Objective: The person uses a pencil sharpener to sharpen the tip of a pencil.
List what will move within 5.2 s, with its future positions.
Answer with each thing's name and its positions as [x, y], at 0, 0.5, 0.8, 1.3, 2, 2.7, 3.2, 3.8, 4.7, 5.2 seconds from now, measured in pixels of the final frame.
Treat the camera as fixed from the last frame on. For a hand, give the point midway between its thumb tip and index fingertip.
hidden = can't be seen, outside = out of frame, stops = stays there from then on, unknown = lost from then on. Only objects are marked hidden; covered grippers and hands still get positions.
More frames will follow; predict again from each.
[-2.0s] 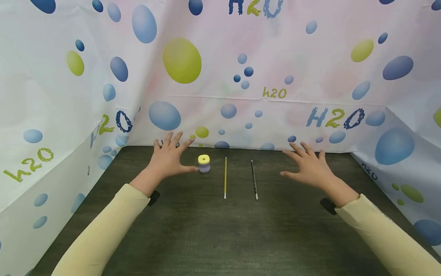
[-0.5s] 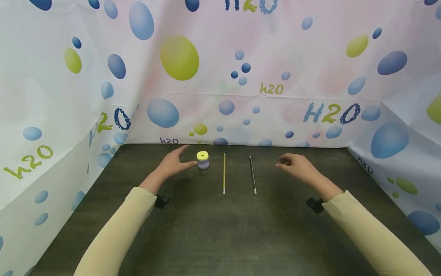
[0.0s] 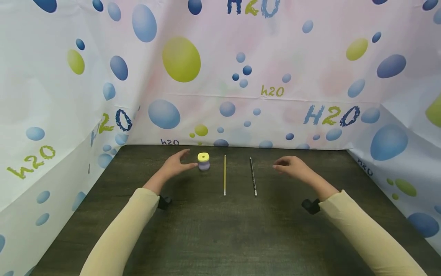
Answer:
right hand: [274, 166] [267, 169] [264, 169] [259, 171] [256, 172] [254, 174] [252, 176] [252, 175] [252, 171] [252, 168]

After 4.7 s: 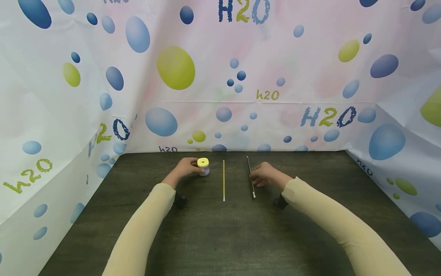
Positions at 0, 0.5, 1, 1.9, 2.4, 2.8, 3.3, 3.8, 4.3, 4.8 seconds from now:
purple pencil sharpener with yellow lid: [203, 166] [202, 165] [203, 163] [201, 160] [199, 159] [200, 161] [204, 164] [207, 165] [210, 165] [212, 164]
black pencil: [251, 176] [251, 173] [251, 171] [261, 166] [265, 166] [267, 167] [269, 166] [270, 165] stops
left hand: [202, 166] [200, 164] [202, 162] [199, 159] [199, 159] [200, 160] [203, 163] [206, 165] [209, 163] [211, 164]
right hand: [251, 175] [250, 172] [250, 171] [260, 164] [264, 164] [265, 165] [268, 164] [269, 164] [269, 163] [270, 160]

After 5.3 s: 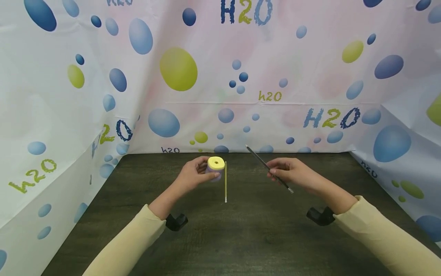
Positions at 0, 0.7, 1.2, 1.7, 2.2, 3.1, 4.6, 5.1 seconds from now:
purple pencil sharpener with yellow lid: [215, 169] [220, 171] [222, 174] [221, 180] [220, 183] [221, 188] [216, 178] [220, 179]
black pencil: [269, 169] [261, 177] [256, 180] [259, 180] [257, 180] [254, 182] [251, 174] [253, 184]
left hand: [215, 168] [221, 171] [223, 175] [224, 179] [225, 183] [226, 187] [220, 174] [224, 179]
right hand: [269, 169] [261, 177] [258, 181] [259, 182] [256, 181] [249, 183] [250, 174] [252, 189]

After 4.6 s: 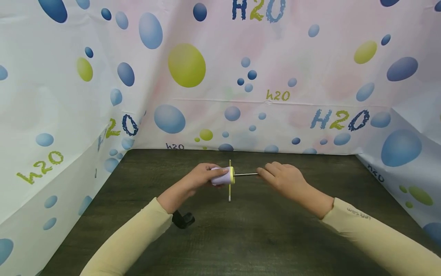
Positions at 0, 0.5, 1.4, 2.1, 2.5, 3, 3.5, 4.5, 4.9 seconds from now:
purple pencil sharpener with yellow lid: [222, 176] [226, 178] [223, 176] [222, 174] [224, 177] [227, 180] [226, 180] [231, 173] [233, 178]
black pencil: [258, 174] [260, 184] [259, 174] [258, 173] [261, 174] [261, 172] [260, 174] [266, 171] [268, 176]
left hand: [226, 173] [230, 178] [228, 173] [226, 172] [229, 175] [230, 178] [230, 178] [234, 172] [236, 178]
right hand: [258, 173] [258, 189] [258, 175] [258, 176] [264, 173] [265, 167] [262, 172] [270, 170] [268, 179]

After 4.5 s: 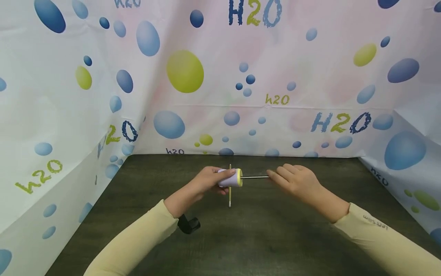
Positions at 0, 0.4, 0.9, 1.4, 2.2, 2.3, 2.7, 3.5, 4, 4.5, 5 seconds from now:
purple pencil sharpener with yellow lid: [230, 178] [232, 184] [232, 178] [230, 183] [230, 177] [230, 177] [229, 177] [231, 181] [229, 177] [230, 175] [226, 170]
black pencil: [265, 177] [267, 182] [266, 180] [265, 183] [264, 180] [264, 180] [264, 177] [265, 187] [264, 174] [265, 180] [262, 171]
right hand: [268, 176] [267, 184] [265, 186] [268, 182] [265, 187] [264, 186] [268, 179] [268, 192] [267, 173] [265, 188] [261, 173]

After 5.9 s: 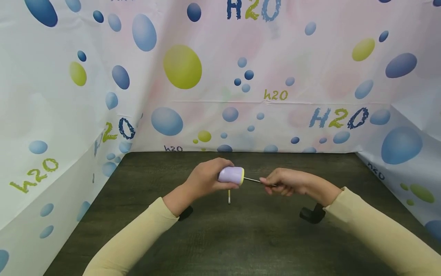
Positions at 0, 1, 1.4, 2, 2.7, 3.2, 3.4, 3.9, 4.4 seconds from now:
black pencil: [265, 182] [265, 179] [263, 175] [264, 176] [265, 177] [267, 176] [268, 176] [267, 174] [267, 184]
left hand: [233, 176] [234, 179] [233, 174] [233, 181] [236, 177] [235, 179] [239, 177] [236, 182] [238, 185]
right hand: [264, 188] [267, 185] [263, 180] [265, 175] [263, 182] [268, 174] [265, 182] [264, 173] [263, 192]

